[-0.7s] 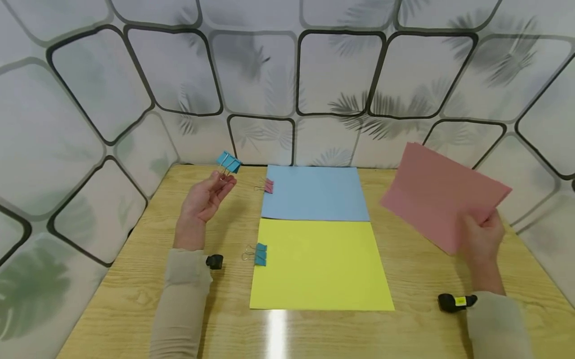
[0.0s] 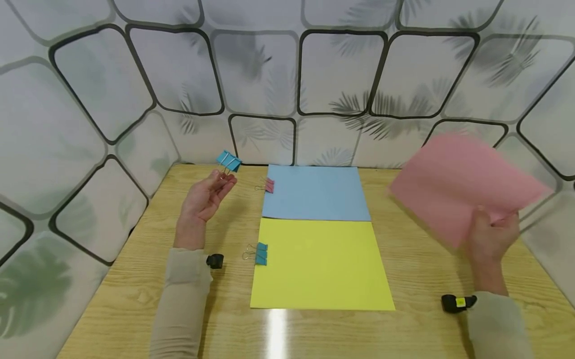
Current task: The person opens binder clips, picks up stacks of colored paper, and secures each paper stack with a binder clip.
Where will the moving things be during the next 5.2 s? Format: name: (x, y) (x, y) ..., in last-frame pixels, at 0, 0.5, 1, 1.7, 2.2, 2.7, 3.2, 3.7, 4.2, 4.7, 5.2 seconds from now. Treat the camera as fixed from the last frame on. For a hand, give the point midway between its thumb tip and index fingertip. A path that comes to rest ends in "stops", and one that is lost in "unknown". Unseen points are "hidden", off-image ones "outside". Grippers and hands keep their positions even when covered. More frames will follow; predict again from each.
large blue binder clip: (229, 162) (230, 162) (232, 163) (232, 163) (241, 166) (281, 180) (299, 193) (304, 198) (302, 197) (302, 191) (301, 192)
pink paper stack: (465, 187) (441, 208) (455, 190) (443, 194) (436, 182) (399, 186) (369, 195) (353, 199) (353, 201) (352, 195) (349, 194)
left hand: (223, 172) (223, 172) (226, 173) (226, 173) (234, 177) (268, 187) (285, 199) (289, 201) (288, 200) (286, 191) (287, 192)
right hand: (480, 202) (467, 205) (468, 172) (449, 171) (464, 169) (431, 179) (399, 183) (384, 186) stops

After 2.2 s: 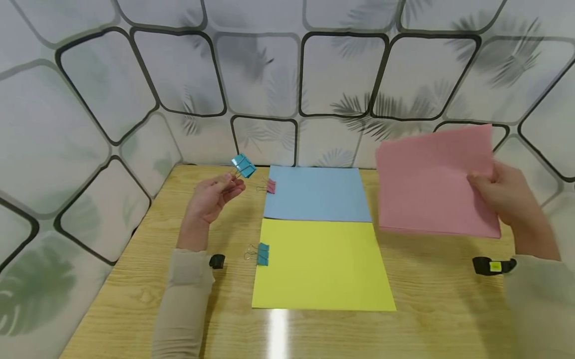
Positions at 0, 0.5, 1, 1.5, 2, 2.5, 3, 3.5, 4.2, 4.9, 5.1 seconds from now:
large blue binder clip: (243, 167) (282, 181) (300, 194) (305, 198) (303, 197) (303, 192) (303, 192) (301, 194) stops
pink paper stack: (438, 183) (400, 187) (370, 196) (354, 200) (354, 202) (353, 196) (350, 195) (348, 197) (346, 195) (345, 197) (343, 200)
left hand: (236, 177) (270, 188) (286, 199) (290, 202) (289, 201) (288, 191) (288, 192) (287, 195) (285, 193) stops
right hand: (465, 170) (432, 180) (400, 184) (385, 187) (385, 186) (385, 186) (382, 185) (379, 185) (377, 184) (376, 189) (375, 194)

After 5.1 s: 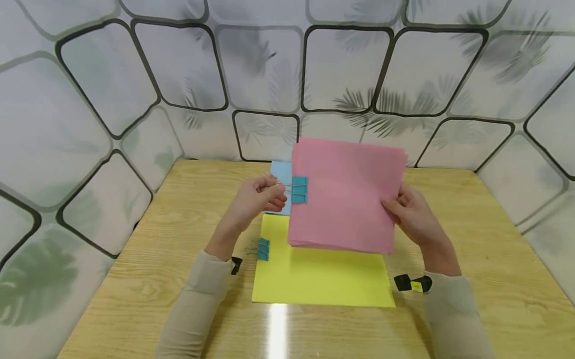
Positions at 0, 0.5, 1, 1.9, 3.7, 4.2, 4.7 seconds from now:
large blue binder clip: (299, 189) (303, 193) (316, 194) (362, 201) (388, 211) stops
pink paper stack: (345, 196) (350, 199) (361, 201) (404, 210) hidden (423, 222) (420, 222)
left hand: (284, 190) (288, 195) (302, 194) (348, 201) (377, 210) (372, 210) (345, 196)
right hand: (378, 191) (383, 194) (395, 191) (439, 200) unknown

